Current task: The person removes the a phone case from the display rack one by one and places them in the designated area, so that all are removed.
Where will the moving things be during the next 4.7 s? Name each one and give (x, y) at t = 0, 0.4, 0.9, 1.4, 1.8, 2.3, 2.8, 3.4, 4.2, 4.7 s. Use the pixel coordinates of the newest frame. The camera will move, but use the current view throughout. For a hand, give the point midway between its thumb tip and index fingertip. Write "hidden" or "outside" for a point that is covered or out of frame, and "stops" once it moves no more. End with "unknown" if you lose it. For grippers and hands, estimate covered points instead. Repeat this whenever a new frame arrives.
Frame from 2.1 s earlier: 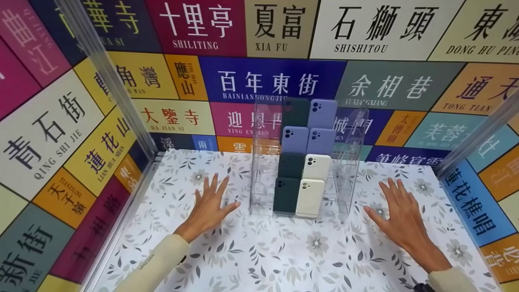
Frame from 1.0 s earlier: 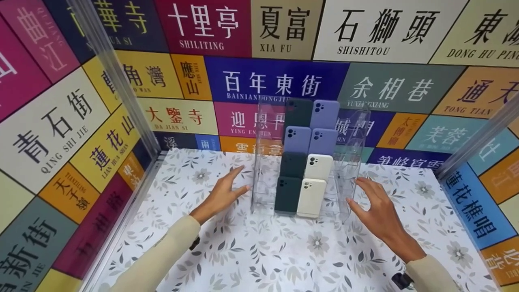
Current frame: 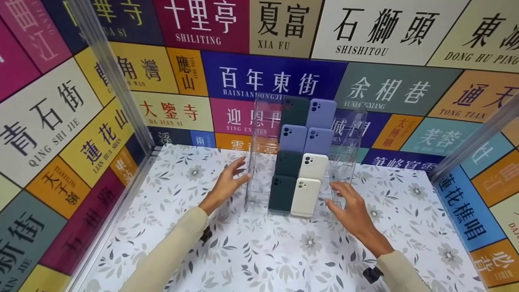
white phone case: (305, 197) (305, 197) (305, 197) (305, 197) (309, 197) (313, 194) (303, 202) (281, 217) (256, 235) (244, 242)
right hand: (332, 188) (326, 187) (321, 185) (322, 184) (326, 185) (332, 182) (321, 189) (298, 200) (272, 213) (261, 219)

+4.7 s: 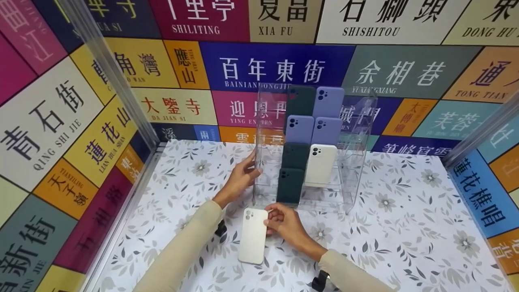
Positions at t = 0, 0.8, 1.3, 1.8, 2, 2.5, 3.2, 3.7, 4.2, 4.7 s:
white phone case: (254, 236) (244, 240) (240, 241) stops
right hand: (269, 213) (259, 217) (256, 218) (267, 213) (278, 209) (299, 199) (313, 181) (312, 173) (309, 170) (308, 169)

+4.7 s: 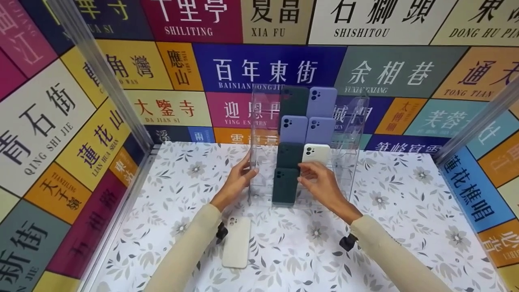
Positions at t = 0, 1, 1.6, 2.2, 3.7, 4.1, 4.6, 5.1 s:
dark green phone case: (285, 187) (285, 188) (289, 185) (290, 197) (271, 226) (268, 234) (262, 240) (260, 240)
right hand: (303, 168) (300, 173) (306, 169) (306, 180) (286, 203) (282, 209) (277, 215) (274, 215)

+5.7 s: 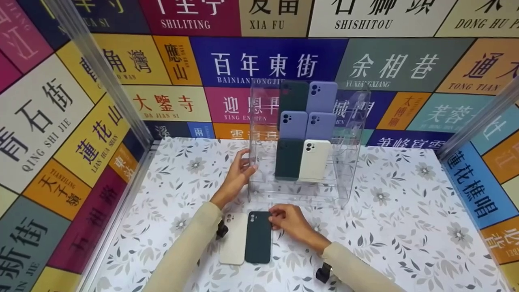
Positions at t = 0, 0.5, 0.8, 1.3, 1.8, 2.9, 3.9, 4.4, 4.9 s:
right hand: (274, 212) (287, 209) (301, 204) (317, 196) (325, 186) (325, 150) (331, 141) (332, 146) (342, 141)

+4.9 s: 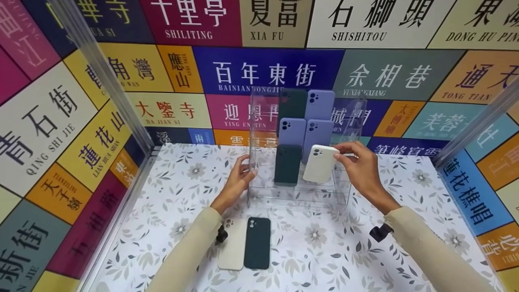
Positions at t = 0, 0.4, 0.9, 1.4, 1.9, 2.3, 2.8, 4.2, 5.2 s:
white phone case: (321, 164) (323, 170) (318, 185) (315, 196) (311, 209) (305, 221) (296, 234) (282, 242) (278, 244)
right hand: (339, 147) (342, 152) (336, 166) (333, 177) (328, 187) (321, 197) (310, 207) (293, 215) (293, 212)

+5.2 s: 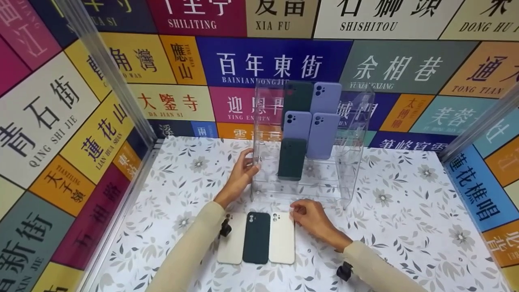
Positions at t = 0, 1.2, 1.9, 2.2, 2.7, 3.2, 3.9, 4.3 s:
right hand: (296, 206) (322, 183) (329, 167) (327, 160) (322, 156) (316, 152) (311, 143) (309, 144)

